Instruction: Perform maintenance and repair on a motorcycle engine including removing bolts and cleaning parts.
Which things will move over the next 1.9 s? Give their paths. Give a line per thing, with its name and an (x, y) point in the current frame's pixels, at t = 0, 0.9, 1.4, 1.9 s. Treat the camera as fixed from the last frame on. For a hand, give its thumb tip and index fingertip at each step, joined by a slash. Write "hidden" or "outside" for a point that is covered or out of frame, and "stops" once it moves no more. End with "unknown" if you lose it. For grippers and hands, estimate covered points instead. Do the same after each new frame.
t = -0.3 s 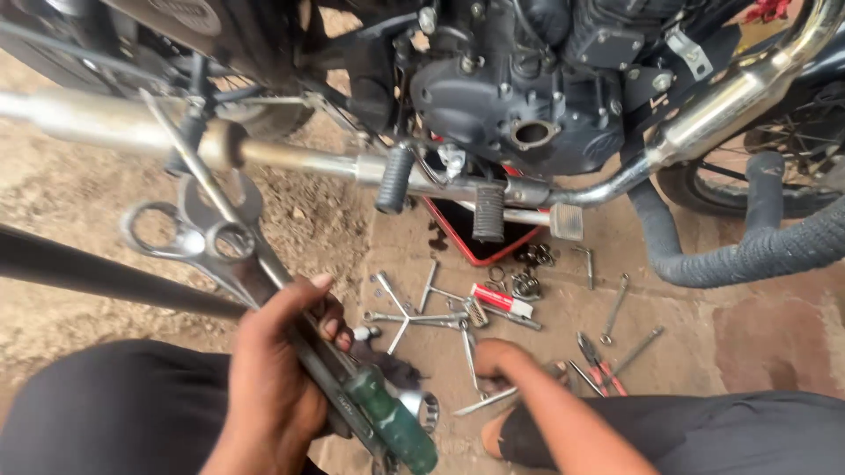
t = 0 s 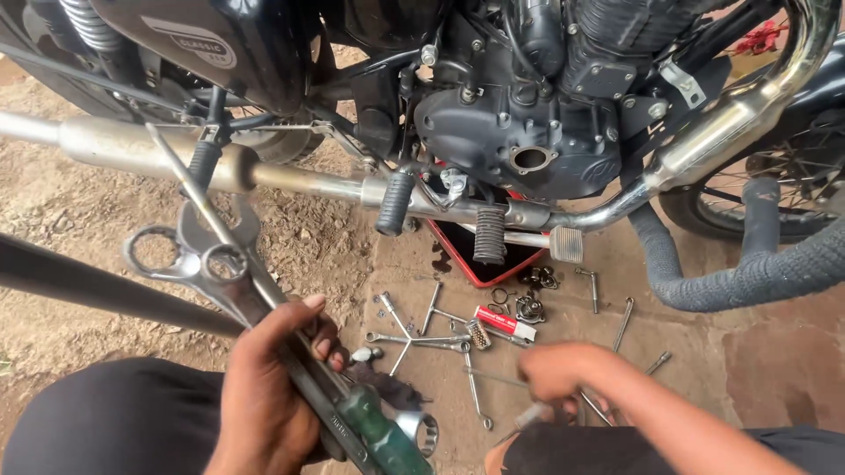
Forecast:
bunch of spanners and green-handled screwdriver: (273, 330) (285, 274) (315, 266) (374, 298)
left hand: (316, 300)/(304, 315) (333, 291)/(346, 291) (360, 283)/(352, 291) (407, 311)/(407, 320)

